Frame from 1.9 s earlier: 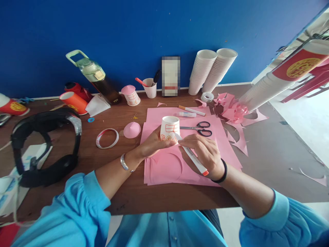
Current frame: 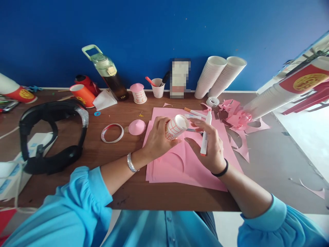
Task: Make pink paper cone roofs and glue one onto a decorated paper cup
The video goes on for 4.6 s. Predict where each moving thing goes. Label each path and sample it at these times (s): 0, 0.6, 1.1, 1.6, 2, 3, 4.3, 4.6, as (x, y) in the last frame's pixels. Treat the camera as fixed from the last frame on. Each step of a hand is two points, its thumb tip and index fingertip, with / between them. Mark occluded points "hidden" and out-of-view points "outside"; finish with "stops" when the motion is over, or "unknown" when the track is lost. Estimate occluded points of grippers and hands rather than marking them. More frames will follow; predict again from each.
white paper cup with red drawings: (177, 128) (175, 125) (177, 126) (176, 126) (172, 130) (171, 132) stops
white marker with red end: (206, 134) (208, 130) (200, 132) (203, 130) (200, 127) (197, 123) (223, 117) (221, 118)
left hand: (180, 139)/(172, 122) (174, 132)/(179, 124) (183, 142)/(174, 121) (181, 140)/(172, 120) (176, 139)/(172, 125) (176, 146)/(174, 124) (194, 119)/(193, 116) (188, 106)/(189, 108)
right hand: (186, 139)/(194, 122) (184, 140)/(199, 120) (181, 141)/(190, 121) (188, 135)/(191, 122) (190, 132)/(189, 120) (196, 131)/(188, 116) (215, 114)/(216, 104) (212, 115)/(214, 104)

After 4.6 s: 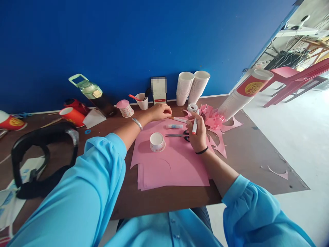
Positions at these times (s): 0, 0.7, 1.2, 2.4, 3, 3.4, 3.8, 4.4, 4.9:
white marker with red end: (195, 123) (189, 124) (189, 126) (200, 122) (207, 122) (182, 126) (177, 120) (170, 126) (176, 121)
white marker with orange cap: (179, 120) (179, 120) (179, 120) (182, 120) (173, 118) stops
left hand: (170, 116)/(171, 117) (136, 124)/(138, 124) (101, 134)/(102, 133) (174, 118)/(177, 115) (154, 118)/(157, 118) (146, 136)/(150, 135) (146, 137)/(150, 134) (143, 140)/(152, 137) (145, 139)/(151, 138)
right hand: (189, 122)/(189, 112) (181, 127)/(181, 118) (182, 126)/(182, 119) (194, 120)/(197, 110) (201, 116)/(200, 112) (180, 130)/(176, 124) (178, 124)/(171, 117) (171, 126)/(165, 125) (176, 122)/(171, 120)

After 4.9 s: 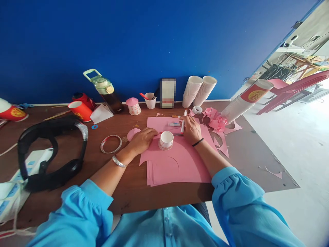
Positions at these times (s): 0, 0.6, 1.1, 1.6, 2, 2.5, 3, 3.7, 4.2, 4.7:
white paper cup with red drawings: (166, 140) (166, 140) (166, 140) (172, 136) (178, 129) (173, 132) (167, 144) stops
white marker with red end: (184, 121) (189, 119) (180, 130) (184, 133) (191, 126) (183, 127) (184, 133) (183, 139) (183, 141) (178, 131)
left hand: (153, 136)/(159, 136) (137, 124)/(140, 121) (142, 129)/(145, 127) (153, 137)/(155, 131) (155, 139)/(153, 141) (163, 136)/(164, 135) (160, 131)/(160, 130) (162, 136)/(162, 134) (162, 137)/(162, 136) (159, 132)/(159, 128)
right hand: (183, 122)/(179, 119) (181, 123)/(183, 116) (174, 149)/(173, 125) (173, 142)/(177, 127) (178, 133)/(184, 118) (173, 135)/(177, 123) (174, 139)/(172, 128) (178, 134)/(175, 137) (176, 140)/(177, 140) (181, 133)/(179, 129)

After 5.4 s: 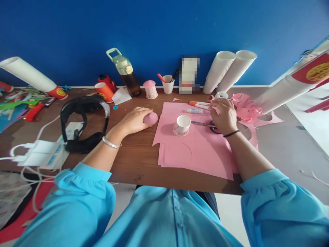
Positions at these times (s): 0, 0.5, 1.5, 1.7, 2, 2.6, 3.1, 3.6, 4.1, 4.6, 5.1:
white paper cup with red drawings: (182, 125) (182, 125) (182, 126) (182, 126) (182, 130) (181, 130) (180, 131) (178, 132) (179, 132) (180, 133) (178, 138)
white and blue glue tube: (194, 110) (194, 110) (194, 110) (194, 110) (194, 110) (194, 110) (194, 110) (194, 110) (194, 110) (195, 106) (182, 121)
left hand: (150, 122)/(154, 112) (150, 121)/(154, 111) (150, 124)/(155, 114) (151, 120)/(154, 114) (141, 118)/(142, 109) (183, 141)/(179, 115) (185, 140)/(182, 125) (182, 140)/(181, 121) (183, 140)/(180, 120) (181, 137)/(177, 116) (174, 124)/(176, 120)
right hand: (210, 108)/(207, 107) (207, 111)/(203, 109) (183, 134)/(185, 110) (182, 135)/(183, 111) (181, 136)/(180, 115) (180, 139)/(178, 117) (193, 122)/(189, 121) (200, 112)/(196, 113) (206, 109)/(202, 106) (199, 109)/(197, 107) (181, 123)/(178, 121)

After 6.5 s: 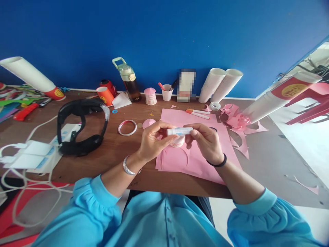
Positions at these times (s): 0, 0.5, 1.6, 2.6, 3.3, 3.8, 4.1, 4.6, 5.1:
white and blue glue tube: (179, 131) (181, 134) (179, 134) (196, 125) (196, 126) (194, 127) (195, 126) (195, 127) (193, 130)
left hand: (179, 137)/(175, 131) (181, 139)/(176, 132) (181, 140)/(177, 133) (185, 152)/(182, 133) (185, 152)/(181, 134) (184, 151)/(181, 133) (184, 150)/(179, 132) (184, 149)/(179, 132) (181, 146)/(176, 131)
right hand: (191, 129)/(184, 130) (193, 130)/(187, 135) (190, 132)/(186, 138) (192, 125)/(194, 123) (191, 127)/(195, 125) (189, 128)/(192, 126) (190, 127)/(194, 125) (189, 127)/(194, 127) (186, 131)/(194, 131)

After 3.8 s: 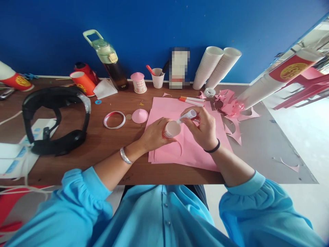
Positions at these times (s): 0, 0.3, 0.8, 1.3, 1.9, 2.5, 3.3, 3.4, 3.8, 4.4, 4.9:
white paper cup with red drawings: (172, 129) (171, 129) (171, 129) (169, 126) stops
white and blue glue tube: (187, 117) (189, 115) (188, 116) (187, 120) (191, 117) (187, 118) (188, 114) (189, 116) (186, 120) (181, 122) (179, 124)
left hand: (178, 142)/(173, 123) (177, 141)/(172, 122) (177, 140)/(171, 123) (174, 137)/(168, 121) (174, 134)/(168, 119) (173, 134)/(168, 120) (171, 133)/(169, 120) (169, 132)/(169, 119) (175, 135)/(170, 121) (173, 133)/(171, 121) (172, 132)/(170, 121)
right hand: (181, 117)/(185, 116) (183, 116)/(187, 114) (182, 117)/(187, 116) (179, 121)/(187, 120) (183, 118)/(191, 116) (181, 118)/(186, 117) (184, 116)/(186, 114) (184, 117)/(187, 114) (179, 122)/(183, 120) (175, 123)/(180, 121) (175, 124)/(178, 123)

